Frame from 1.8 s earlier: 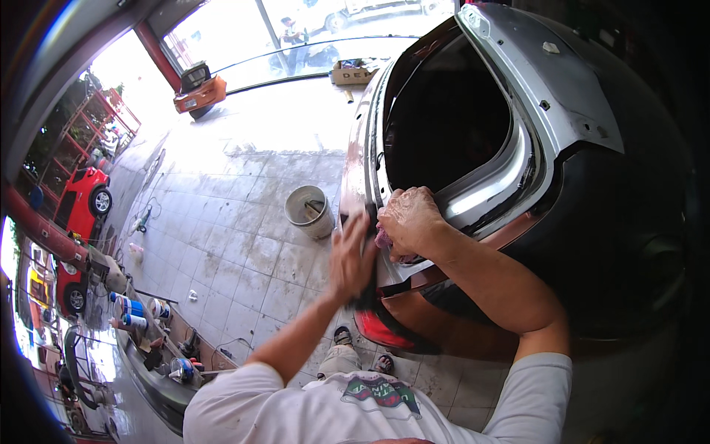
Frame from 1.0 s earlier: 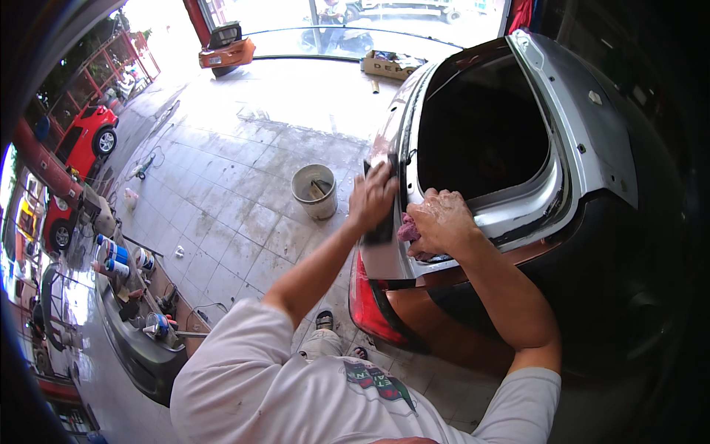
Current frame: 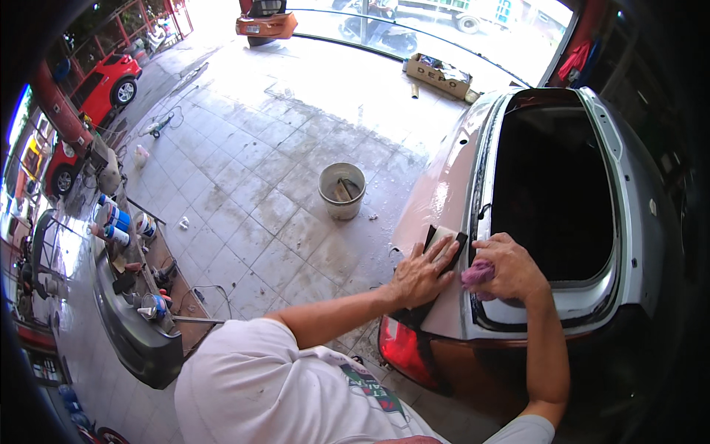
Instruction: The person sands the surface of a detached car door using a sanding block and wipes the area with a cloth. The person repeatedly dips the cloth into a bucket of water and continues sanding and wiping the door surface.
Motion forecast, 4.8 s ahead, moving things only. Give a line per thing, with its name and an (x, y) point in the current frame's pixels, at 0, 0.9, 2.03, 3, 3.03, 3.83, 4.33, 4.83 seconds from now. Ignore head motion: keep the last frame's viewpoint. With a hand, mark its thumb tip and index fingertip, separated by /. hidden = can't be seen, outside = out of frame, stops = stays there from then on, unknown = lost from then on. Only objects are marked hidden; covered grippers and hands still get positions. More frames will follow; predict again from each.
white sanding block with black sandpaper: (428, 275) (441, 229) (420, 239) (430, 185) (431, 198) (421, 251) (417, 249) (423, 251)
pink cloth: (479, 275) (472, 280) (468, 287) (461, 292) (463, 289) (463, 268) stops
left hand: (454, 266)/(454, 235) (458, 220)/(455, 194) (436, 238)/(436, 211) (446, 175)/(446, 160) (446, 191)/(448, 171) (441, 235)/(435, 211) (435, 234)/(426, 210) (441, 245)/(438, 221)
right hand: (474, 292)/(479, 267) (478, 288)/(471, 274) (469, 303)/(470, 282) (464, 300)/(467, 285) (465, 298)/(469, 284) (476, 282)/(468, 262) (469, 269)/(464, 257) (469, 271)/(461, 260)

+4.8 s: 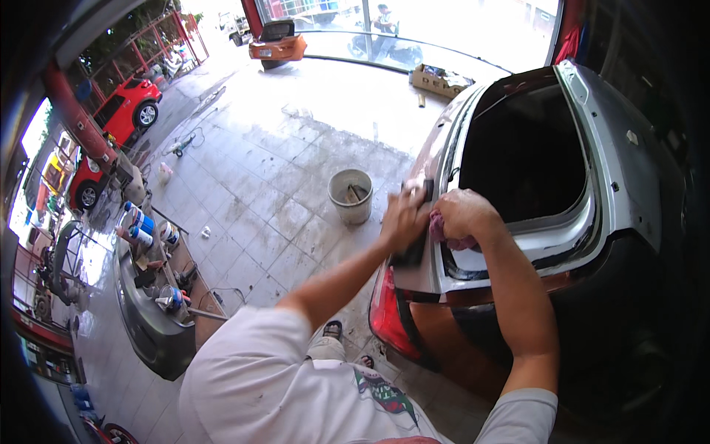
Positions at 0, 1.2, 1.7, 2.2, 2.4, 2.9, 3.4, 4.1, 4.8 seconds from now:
white sanding block with black sandpaper: (412, 224) (444, 160) (444, 147) (443, 139) (432, 182) (441, 177) (429, 176) (441, 144) (447, 132)
pink cloth: (442, 230) (464, 159) (464, 171) (455, 172) (470, 141) (487, 134) (480, 125) (467, 124) (468, 121)
left hand: (428, 217)/(425, 196) (457, 148)/(450, 134) (456, 137)/(450, 128) (453, 123)/(448, 116) (449, 182)/(449, 160) (456, 175)/(456, 157) (444, 174)/(443, 155) (452, 135)/(452, 128) (455, 123)/(456, 124)
right hand: (451, 233)/(444, 225) (457, 165)/(470, 156) (458, 177)/(471, 164) (457, 174)/(459, 162) (467, 143)/(474, 138) (484, 138)/(489, 131) (479, 126)/(484, 122) (470, 126)/(473, 120) (468, 120)/(474, 118)

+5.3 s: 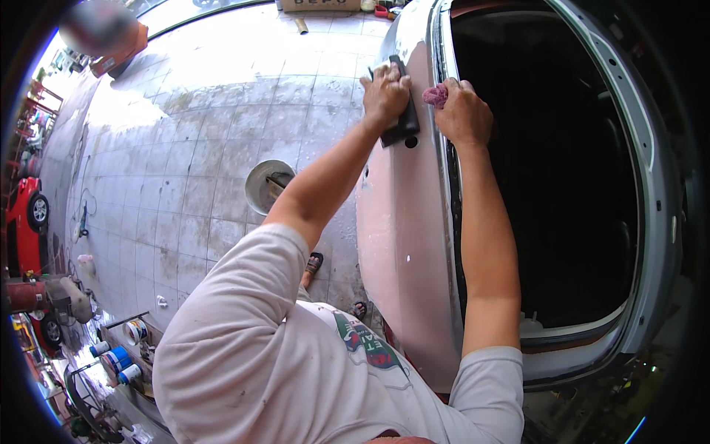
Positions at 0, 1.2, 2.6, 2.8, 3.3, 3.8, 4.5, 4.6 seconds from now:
white sanding block with black sandpaper: (395, 102) (409, 160) (394, 79) (409, 159) (410, 141) (414, 108) (412, 137) (413, 90)
pink cloth: (436, 97) (461, 104) (446, 97) (461, 105) stops
left hand: (401, 83)/(404, 78) (432, 153)/(425, 123) (404, 61)/(407, 58) (424, 162)/(424, 127) (427, 145)/(427, 113) (429, 89)/(419, 75) (431, 123)/(422, 97) (427, 68)/(417, 57)
right hand: (437, 95)/(446, 90) (459, 106)/(467, 100) (444, 98)/(453, 93) (457, 105)/(468, 102) (462, 111)/(472, 103) (456, 105)/(467, 100) (461, 110)/(471, 105) (457, 106)/(468, 100)

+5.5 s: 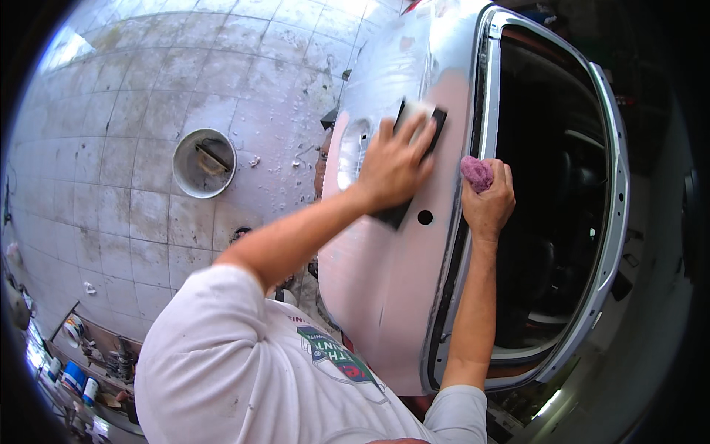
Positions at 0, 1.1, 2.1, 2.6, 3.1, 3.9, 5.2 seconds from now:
white sanding block with black sandpaper: (405, 164) (393, 163) (385, 165) (388, 167) (250, 173) (180, 265) (221, 283)
pink cloth: (477, 173) (473, 172) (472, 169) (471, 166) (427, 228) (321, 179) (221, 244)
left hand: (429, 158)/(431, 123) (405, 174)/(431, 145) (394, 177)/(421, 149) (401, 173)/(420, 141) (263, 151)/(267, 133) (178, 254)/(178, 240) (228, 256)/(236, 240)
right hand: (466, 167)/(482, 168) (464, 164)/(479, 166) (463, 162)/(478, 163) (461, 160)/(477, 163) (416, 219)/(437, 218) (315, 184)/(328, 176) (343, 269)/(386, 235)

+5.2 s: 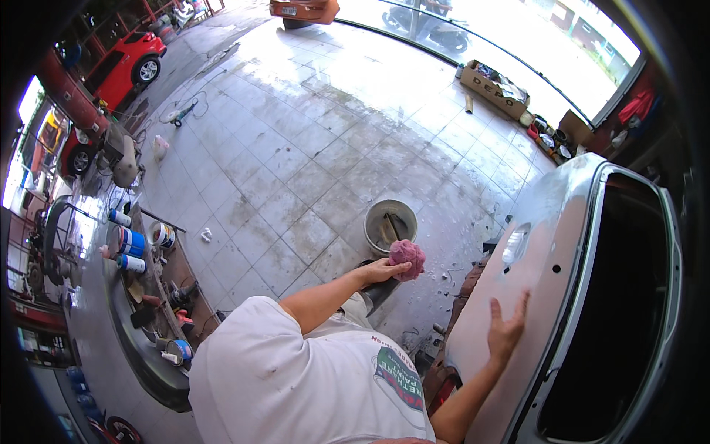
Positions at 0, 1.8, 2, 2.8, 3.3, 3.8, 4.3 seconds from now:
white sanding block with black sandpaper: (380, 287) (383, 247) (382, 238) (387, 198) (307, 218) (287, 225) (284, 252)
pink cloth: (406, 260) (399, 245) (400, 228) (458, 213) (569, 250) (579, 218) (544, 313)
left hand: (411, 265)/(411, 269) (396, 250)/(395, 247) (396, 239)/(396, 236) (405, 200)/(405, 193) (326, 216)/(323, 214) (304, 221)/(304, 217) (301, 246)/(301, 240)

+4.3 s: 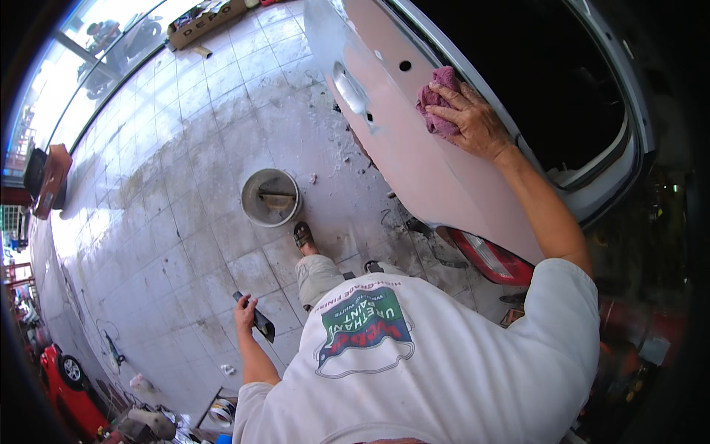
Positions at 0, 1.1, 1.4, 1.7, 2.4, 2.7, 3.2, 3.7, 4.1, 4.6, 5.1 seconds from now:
white sanding block with black sandpaper: (255, 317) (345, 381) (350, 368) (385, 348) (496, 229) (499, 233) (486, 217) (490, 197) (477, 214) (535, 221) (509, 275)
pink cloth: (440, 101) (555, 250) (583, 201) (558, 172) (557, 185) (553, 190) (542, 191) (555, 193) (550, 195) (555, 195) (532, 251)
left hand: (254, 299)/(248, 296) (344, 367)/(328, 360) (347, 356)/(322, 356) (384, 335)/(360, 326) (520, 211)/(500, 188) (514, 220)/(500, 204) (497, 196)/(483, 179) (514, 174)/(486, 149) (490, 194)/(462, 178) (554, 213)/(550, 209) (507, 290)/(483, 267)
right hand: (441, 131)/(430, 109) (558, 256)/(554, 252) (585, 204)/(581, 193) (548, 189)/(556, 162) (556, 192)/(555, 174) (555, 199)/(549, 177) (546, 195)/(535, 182) (557, 200)/(548, 185) (548, 196)/(539, 194) (543, 202)/(538, 187) (514, 263)/(506, 255)

